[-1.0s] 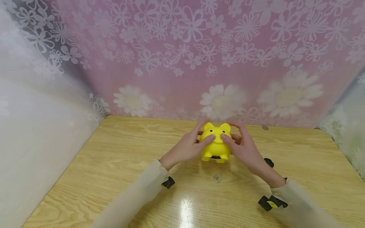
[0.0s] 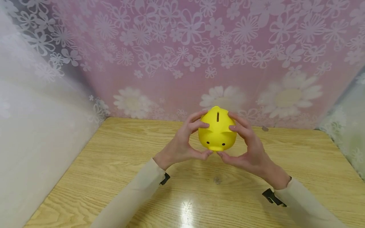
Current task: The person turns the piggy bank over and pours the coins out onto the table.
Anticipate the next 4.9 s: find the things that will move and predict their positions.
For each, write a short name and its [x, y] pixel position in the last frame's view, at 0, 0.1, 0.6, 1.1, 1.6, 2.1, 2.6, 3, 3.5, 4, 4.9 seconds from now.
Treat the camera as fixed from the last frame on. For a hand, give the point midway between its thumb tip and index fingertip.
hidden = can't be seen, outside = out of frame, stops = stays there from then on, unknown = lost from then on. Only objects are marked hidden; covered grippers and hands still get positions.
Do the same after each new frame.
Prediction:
yellow piggy bank: [217, 129] [218, 129] [218, 131] [216, 137] [217, 139] [214, 156] [214, 149] [219, 134] [215, 140] [215, 155] [217, 128]
left hand: [214, 139] [214, 141] [214, 144] [213, 145] [216, 144] [215, 137] [216, 137] [217, 149] [216, 137] [215, 136] [216, 140]
right hand: [227, 139] [228, 142] [228, 145] [227, 145] [226, 143] [225, 138] [224, 137] [229, 150] [225, 136] [226, 136] [231, 141]

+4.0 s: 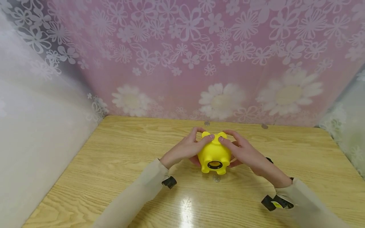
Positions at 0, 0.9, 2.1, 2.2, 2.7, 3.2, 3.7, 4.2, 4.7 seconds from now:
yellow piggy bank: [214, 153] [216, 126] [216, 141] [216, 146] [215, 126] [215, 125] [216, 147] [217, 129] [216, 125]
right hand: [225, 135] [231, 140] [225, 130] [225, 132] [227, 136] [230, 141] [226, 131] [226, 134] [229, 142]

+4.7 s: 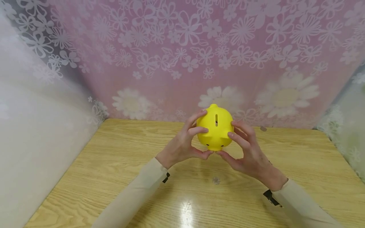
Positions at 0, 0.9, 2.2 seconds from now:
yellow piggy bank: [215, 127] [215, 142] [214, 130]
left hand: [214, 141] [216, 132] [213, 138]
right hand: [228, 143] [225, 133] [227, 140]

